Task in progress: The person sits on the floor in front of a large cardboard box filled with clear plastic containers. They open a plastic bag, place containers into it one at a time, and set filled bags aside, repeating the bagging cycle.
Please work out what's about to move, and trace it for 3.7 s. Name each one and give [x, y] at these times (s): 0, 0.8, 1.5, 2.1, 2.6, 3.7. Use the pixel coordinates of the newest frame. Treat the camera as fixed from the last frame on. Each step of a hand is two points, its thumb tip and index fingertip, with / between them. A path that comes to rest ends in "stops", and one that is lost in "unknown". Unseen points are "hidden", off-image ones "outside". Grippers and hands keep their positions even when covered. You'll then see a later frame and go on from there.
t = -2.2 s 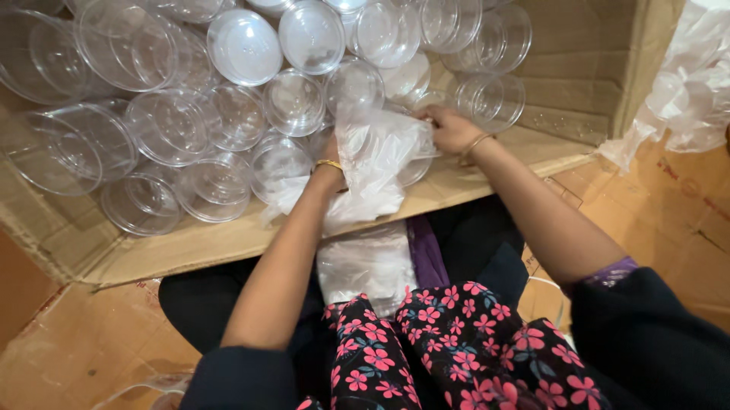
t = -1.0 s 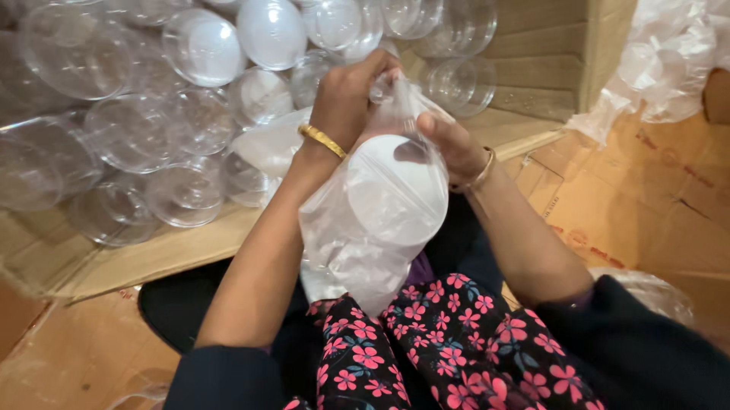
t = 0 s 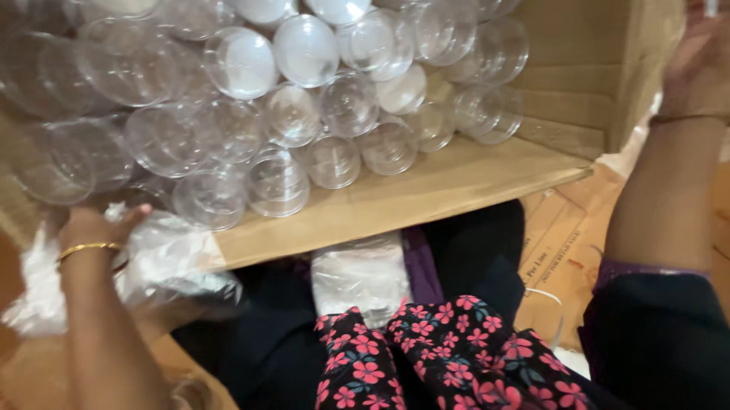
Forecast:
bunch of thin plastic bags: [143, 268] [159, 263] [286, 226] [282, 225] [293, 228] [276, 246]
left hand: [156, 205]/[127, 188] [179, 215]/[139, 200] [309, 168]/[278, 149] [303, 161]/[303, 155] [317, 158]/[318, 145] [316, 179]/[301, 183]
right hand: outside [365, 161]/[350, 128] [391, 124]/[389, 107] [403, 87]/[391, 88] [330, 160]/[328, 151] [466, 135]/[436, 140]

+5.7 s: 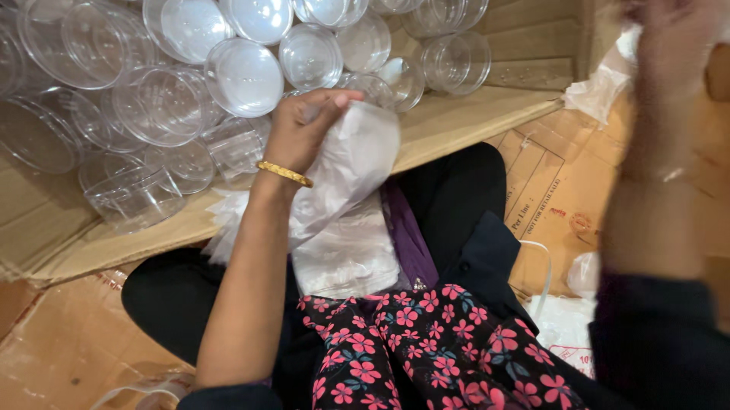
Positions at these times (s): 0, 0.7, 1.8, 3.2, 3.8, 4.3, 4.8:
bunch of thin plastic bags: [325, 177] [335, 198] [227, 176] [239, 182] [239, 189] [346, 179] [332, 176]
thin translucent plastic bag: hidden hidden [313, 115] [348, 114] [356, 135] [495, 177] hidden
clear round plastic container: hidden hidden hidden [358, 133] [370, 106] [494, 206] hidden
left hand: [347, 98]/[358, 98] [349, 122]/[349, 125] [229, 70]/[227, 71] [323, 141]/[316, 134] [338, 90]/[320, 71] [390, 75]/[384, 71] [361, 57]/[367, 75]

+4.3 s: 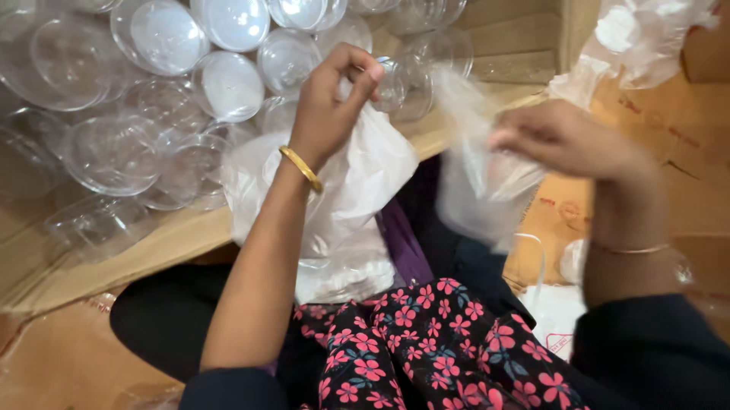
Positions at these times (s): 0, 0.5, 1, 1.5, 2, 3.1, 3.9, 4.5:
bunch of thin plastic bags: [336, 182] [322, 180] [340, 182] [315, 201] [320, 176] [275, 198] [349, 153] [352, 167]
thin translucent plastic bag: hidden hidden hidden [395, 142] [422, 116] [364, 118] hidden hidden
left hand: [373, 75]/[368, 71] [343, 58]/[350, 76] [361, 93]/[351, 94] [342, 99]/[340, 117] [368, 74]/[354, 70] [318, 87]/[318, 78] [345, 63]/[367, 80] [370, 76]/[365, 81]

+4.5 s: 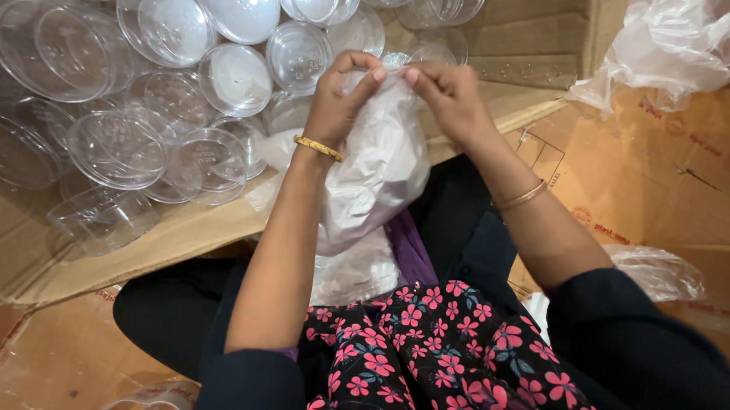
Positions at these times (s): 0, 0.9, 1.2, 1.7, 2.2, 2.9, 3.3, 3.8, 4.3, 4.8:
bunch of thin plastic bags: [359, 165] [304, 185] [312, 175] [325, 180] [333, 178] [326, 183] [367, 164] [386, 156] [382, 162] [374, 189]
thin translucent plastic bag: hidden [369, 129] [348, 109] [362, 115] [367, 120] [381, 86] [564, 165] hidden hidden hidden
clear round plastic container: hidden [294, 44] [294, 44] [294, 44] [353, 90] [415, 108] [595, 184] hidden hidden hidden
left hand: [381, 72]/[376, 77] [312, 95]/[297, 109] [278, 67]/[267, 57] [306, 70]/[309, 60] [323, 85]/[314, 75] [325, 67]/[316, 56] [387, 54]/[381, 55] [372, 28]/[400, 62] [390, 61]/[396, 76] [423, 88]/[408, 103]
right hand: [406, 78]/[398, 77] [452, 50]/[430, 59] [349, 35]/[345, 33] [375, 44]/[372, 49] [381, 66]/[382, 73] [380, 70]/[374, 64] [568, 107]/[553, 104] unknown

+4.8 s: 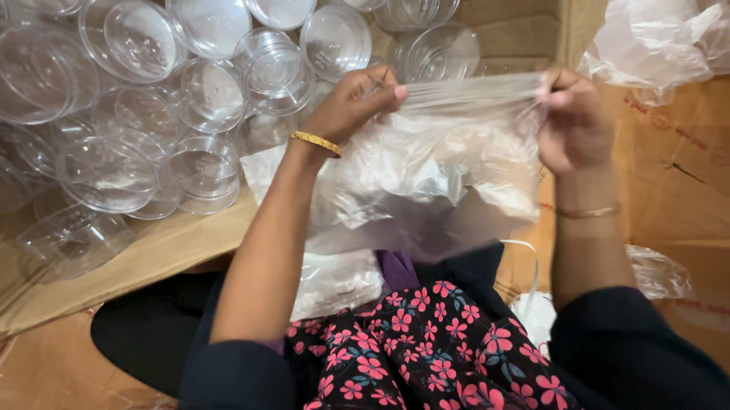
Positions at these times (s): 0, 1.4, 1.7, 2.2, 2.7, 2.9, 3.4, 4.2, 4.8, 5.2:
bunch of thin plastic bags: [359, 194] [340, 216] [355, 230] [370, 215] [362, 180] [366, 178] [340, 198] [259, 161] [307, 241] [319, 213]
thin translucent plastic bag: [462, 159] [465, 105] [473, 98] [503, 227] hidden hidden hidden hidden hidden hidden
clear round plastic container: hidden [474, 141] [461, 139] [517, 228] hidden hidden hidden hidden hidden hidden
thin translucent plastic bag: hidden hidden hidden hidden hidden hidden [386, 151] [314, 115] [408, 204] [442, 174]
clear round plastic container: hidden hidden hidden hidden hidden hidden hidden [281, 69] [402, 140] [405, 102]
left hand: [405, 91]/[391, 105] [412, 121]/[415, 87] [402, 122]/[397, 116] [451, 82]/[443, 68] [386, 69]/[399, 66] [374, 72]/[386, 74] [334, 79]/[352, 97] [233, 82]/[234, 82] [348, 127]/[354, 88] [358, 93]/[366, 77]
right hand: [562, 82]/[545, 89] [530, 139]/[524, 108] [484, 136]/[489, 113] [524, 170]/[514, 176] outside [410, 102]/[403, 74] [411, 117]/[432, 132] [304, 21]/[279, 6] [463, 125]/[453, 96] [436, 103]/[440, 90]

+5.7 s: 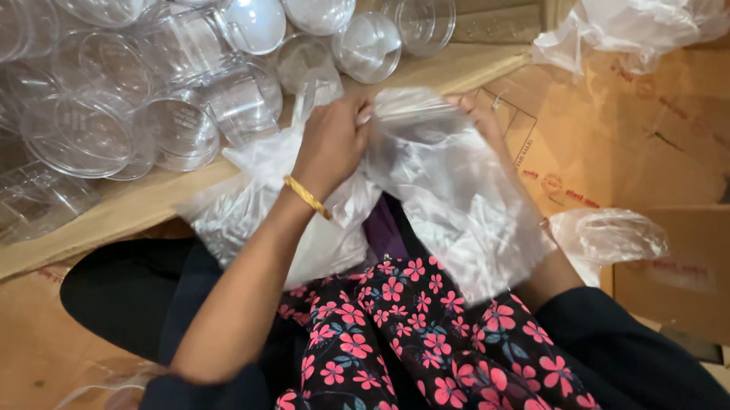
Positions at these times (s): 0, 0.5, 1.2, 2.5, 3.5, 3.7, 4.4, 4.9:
bunch of thin plastic bags: [285, 205] [334, 186] [328, 164] [316, 152] [305, 160] [307, 172] [356, 184] [369, 136]
thin translucent plastic bag: [456, 194] [509, 207] hidden hidden hidden hidden hidden hidden
clear round plastic container: [422, 137] [519, 208] hidden hidden hidden hidden hidden hidden
clear container wrapped in a bag: [605, 237] [605, 237] [561, 258] hidden hidden hidden hidden hidden
white milk bags packet with cow print: [531, 267] [531, 267] [531, 267] [511, 347] [594, 55] outside [518, 186] [520, 177]
left hand: [376, 112]/[374, 103] [460, 70]/[458, 62] [418, 75]/[394, 32] [424, 108]/[409, 84] [389, 215]/[407, 143] [402, 230]/[411, 164] [392, 100]/[387, 70] [367, 31]/[384, 23]
right hand: [448, 113]/[437, 104] [538, 138]/[511, 145] [572, 251]/[596, 231] [512, 347]/[515, 319] [550, 54]/[556, 37] outside [549, 202]/[572, 194] [500, 81]/[501, 48]

